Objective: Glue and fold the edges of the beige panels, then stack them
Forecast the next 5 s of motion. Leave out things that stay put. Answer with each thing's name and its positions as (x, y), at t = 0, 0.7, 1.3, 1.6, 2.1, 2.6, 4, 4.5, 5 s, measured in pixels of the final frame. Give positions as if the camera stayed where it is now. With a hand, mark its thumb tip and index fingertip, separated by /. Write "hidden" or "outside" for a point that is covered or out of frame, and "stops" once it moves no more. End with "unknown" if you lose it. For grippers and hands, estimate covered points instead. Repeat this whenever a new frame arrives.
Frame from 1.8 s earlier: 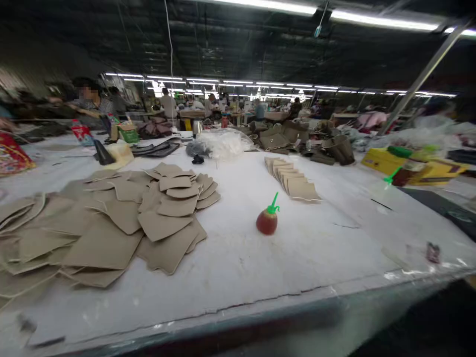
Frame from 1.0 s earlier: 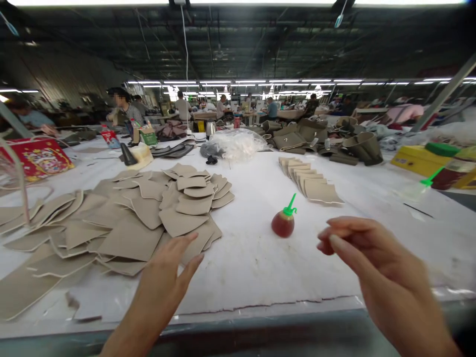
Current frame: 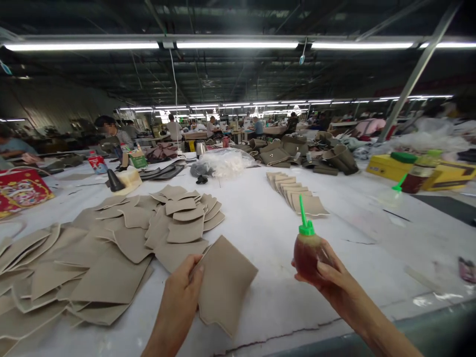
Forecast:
glue bottle with green nozzle: (309, 254) (335, 299) (324, 295) (314, 287) (297, 279) (288, 277) (293, 280) (294, 287) (290, 310)
beige panel: (225, 285) (224, 287) (217, 279) stops
left hand: (206, 266)/(212, 261) (222, 319)/(243, 300) (229, 305)/(232, 289) (227, 288)/(236, 284) (228, 285)/(239, 272) (229, 287)/(240, 274) stops
right hand: (317, 258)/(307, 239) (354, 289)/(334, 280) (327, 289)/(319, 274) (311, 286)/(315, 264) (282, 286)/(289, 256) (274, 283)/(274, 260) (279, 286)/(282, 263) (280, 292)/(284, 269) (276, 304)/(281, 277)

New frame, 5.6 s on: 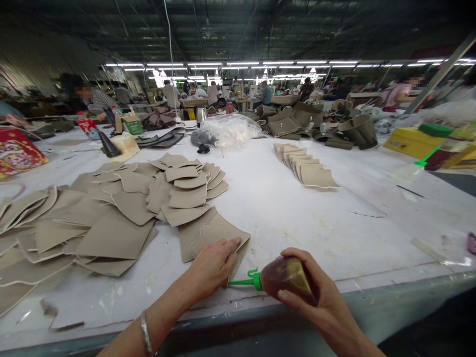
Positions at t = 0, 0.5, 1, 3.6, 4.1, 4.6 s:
glue bottle with green nozzle: (286, 280) (291, 264) (297, 248) hidden hidden hidden
beige panel: (220, 243) (220, 243) (220, 242) (331, 177) (328, 180) (328, 180)
beige panel: (192, 234) (192, 234) (192, 234) (192, 234) (192, 234) (215, 248)
left hand: (234, 253)/(242, 240) (235, 253)/(242, 241) (235, 252)/(244, 240) (334, 189)/(323, 177) (296, 207)/(292, 197) (202, 274)/(227, 261)
right hand: (281, 279)/(286, 251) (284, 269)/(290, 245) (290, 256)/(297, 234) unknown

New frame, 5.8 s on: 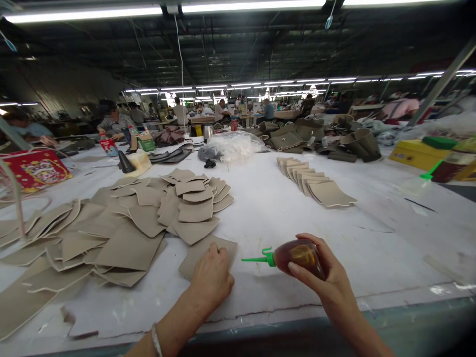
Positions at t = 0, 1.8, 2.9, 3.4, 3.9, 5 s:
glue bottle with green nozzle: (297, 259) (269, 250) (272, 250) (270, 269) (271, 271) (275, 263)
left hand: (223, 274)/(224, 263) (225, 260)/(237, 253) (227, 259)/(238, 251) stops
right hand: (290, 259)/(298, 238) (261, 257)/(261, 235) (265, 258)/(268, 239) (264, 273)/(267, 247) (265, 283)/(269, 256) (269, 267)/(274, 245)

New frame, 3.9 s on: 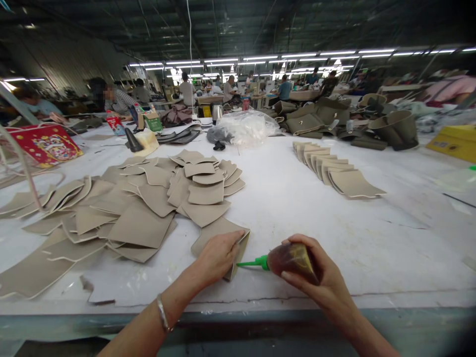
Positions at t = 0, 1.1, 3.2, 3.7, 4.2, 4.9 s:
glue bottle with green nozzle: (292, 263) (295, 254) hidden hidden (387, 274) (349, 258)
beige panel: (221, 246) (221, 245) (372, 195) stops
beige panel: hidden hidden hidden (197, 212) (243, 242) (227, 238)
beige panel: (205, 212) (205, 212) (205, 212) (201, 195) (216, 227) (212, 212)
left hand: (239, 245)/(248, 233) (240, 244)/(251, 234) (423, 219)/(425, 227) (222, 210)/(226, 206) (255, 259)/(255, 255) (241, 244)/(244, 244)
right hand: (284, 274)/(290, 246) (288, 257)/(296, 235) unknown

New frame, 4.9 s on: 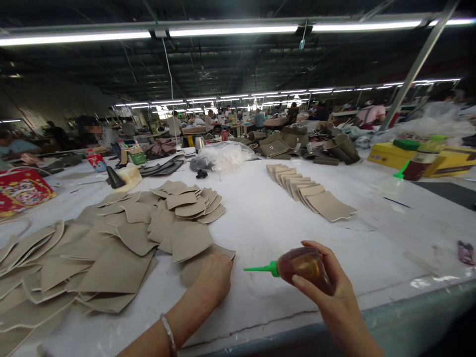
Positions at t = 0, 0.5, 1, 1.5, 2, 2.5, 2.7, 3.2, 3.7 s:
glue bottle with green nozzle: (301, 268) (275, 262) (271, 257) (275, 263) (272, 267) (271, 279) (271, 278) (271, 285) (271, 292)
beige panel: (207, 268) (212, 275) stops
left hand: (221, 272)/(224, 271) (226, 271)/(237, 265) (229, 272)/(237, 265) (229, 272)/(238, 261) stops
right hand: (294, 271)/(305, 246) (265, 268)/(273, 241) (262, 263)/(269, 239) (265, 267)/(273, 243) (265, 272)/(272, 248) (265, 286)/(271, 258) (264, 289)/(270, 260) (265, 295)/(272, 262) (266, 300)/(270, 265)

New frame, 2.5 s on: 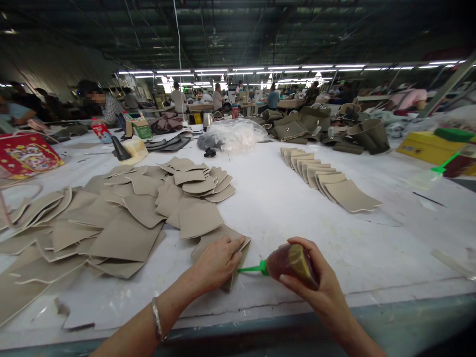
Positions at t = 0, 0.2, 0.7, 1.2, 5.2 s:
glue bottle with green nozzle: (290, 265) (289, 264) (289, 271) (290, 278) hidden
beige panel: (222, 254) (221, 253) (221, 254) (221, 254) (367, 203)
right hand: (282, 271)/(290, 244) (281, 274)/(289, 245) (282, 280)/(290, 248) (284, 285)/(289, 251) unknown

